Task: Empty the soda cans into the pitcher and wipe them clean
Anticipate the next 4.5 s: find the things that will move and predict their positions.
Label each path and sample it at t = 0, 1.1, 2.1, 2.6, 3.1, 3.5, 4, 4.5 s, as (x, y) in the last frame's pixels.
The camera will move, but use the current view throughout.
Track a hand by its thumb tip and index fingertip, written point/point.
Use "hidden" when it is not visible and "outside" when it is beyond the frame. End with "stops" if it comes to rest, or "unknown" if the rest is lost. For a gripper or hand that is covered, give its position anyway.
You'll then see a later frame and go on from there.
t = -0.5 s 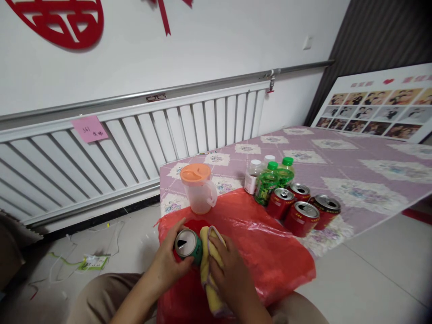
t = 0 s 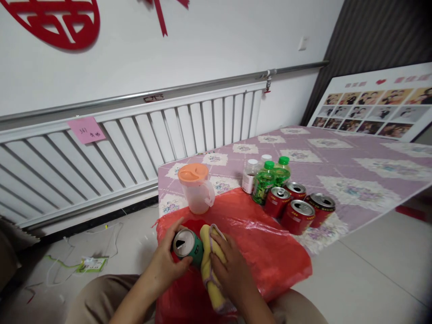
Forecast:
green drink can: (188, 246) (184, 236) (198, 249) (198, 247) (208, 245) (220, 249) (232, 257) (239, 255)
yellow cloth: (212, 264) (204, 266) (247, 255) (246, 244) (254, 251) stops
left hand: (187, 255)/(182, 218) (187, 241)/(177, 211) (192, 253)/(186, 217) (197, 249)/(188, 217) (209, 248)/(197, 215) (208, 241)/(204, 211) (221, 255)/(231, 213) (232, 260)/(245, 221)
right hand: (215, 252)/(208, 232) (211, 260)/(205, 237) (249, 242)/(249, 227) (220, 255)/(228, 229) (206, 260)/(215, 232) (219, 266)/(220, 231) (242, 274)/(225, 236) (254, 271)/(235, 232)

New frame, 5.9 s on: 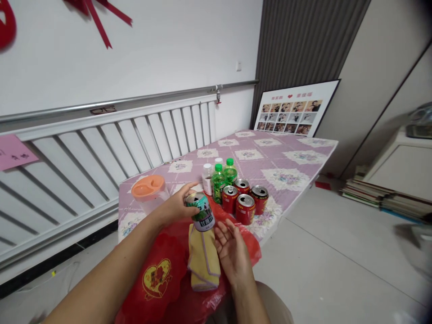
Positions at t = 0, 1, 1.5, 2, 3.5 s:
green drink can: (200, 210) (211, 205) stops
right hand: (234, 224)/(228, 220) (234, 220)/(230, 220) (231, 219)/(228, 218) (211, 230)/(212, 219) (199, 256)/(194, 241)

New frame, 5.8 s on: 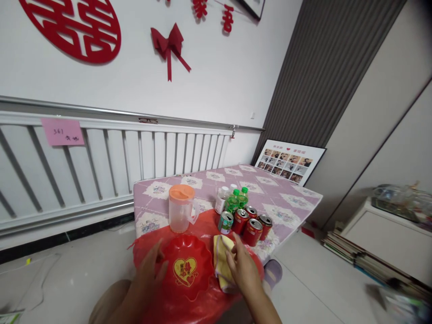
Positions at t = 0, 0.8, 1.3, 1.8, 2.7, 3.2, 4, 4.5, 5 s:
clear plastic pitcher: (180, 213) (180, 213) (180, 213) (180, 213) (180, 213) (182, 211) (187, 255) (187, 258) (187, 261)
orange pitcher lid: (182, 193) (182, 193) (182, 193) (182, 193) (182, 193) (182, 190) (190, 225) (191, 228) (194, 230)
left hand: (164, 261)/(161, 241) (184, 234)/(186, 207) (185, 238)/(186, 213) (164, 236)/(166, 231) (158, 241)/(161, 237) (158, 240)/(162, 238) (157, 242)/(161, 238) (173, 218)/(176, 212) (193, 236)/(197, 236)
right hand: (229, 251)/(230, 234) (223, 240)/(226, 213) (220, 241)/(221, 218) (221, 263)/(219, 252) (207, 223)/(208, 213) (193, 207)/(193, 212) (206, 252)/(203, 254) (205, 259)/(204, 263) (208, 251)/(202, 267)

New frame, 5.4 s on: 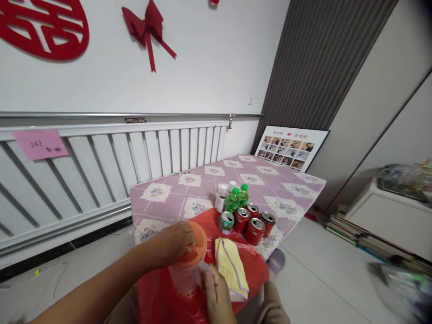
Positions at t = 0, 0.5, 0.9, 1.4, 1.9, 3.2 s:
clear plastic pitcher: (186, 276) (185, 276) (185, 278) (185, 277) (186, 276) (187, 262)
orange pitcher lid: (190, 246) (190, 246) (189, 248) (189, 246) (189, 241) (154, 209)
left hand: (189, 248)/(189, 251) (191, 248)/(189, 251) (192, 248)/(190, 252) (192, 248)/(194, 253) (190, 237)/(191, 243) (152, 200)/(156, 196)

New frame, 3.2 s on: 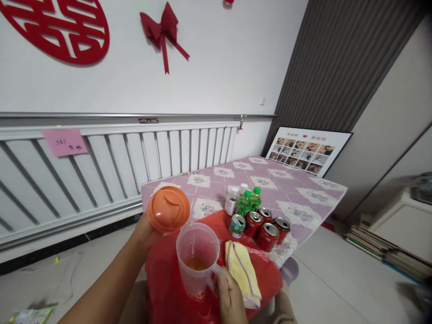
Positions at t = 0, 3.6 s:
orange pitcher lid: (168, 209) (259, 268)
left hand: (167, 200)/(170, 196) (168, 268)/(165, 255)

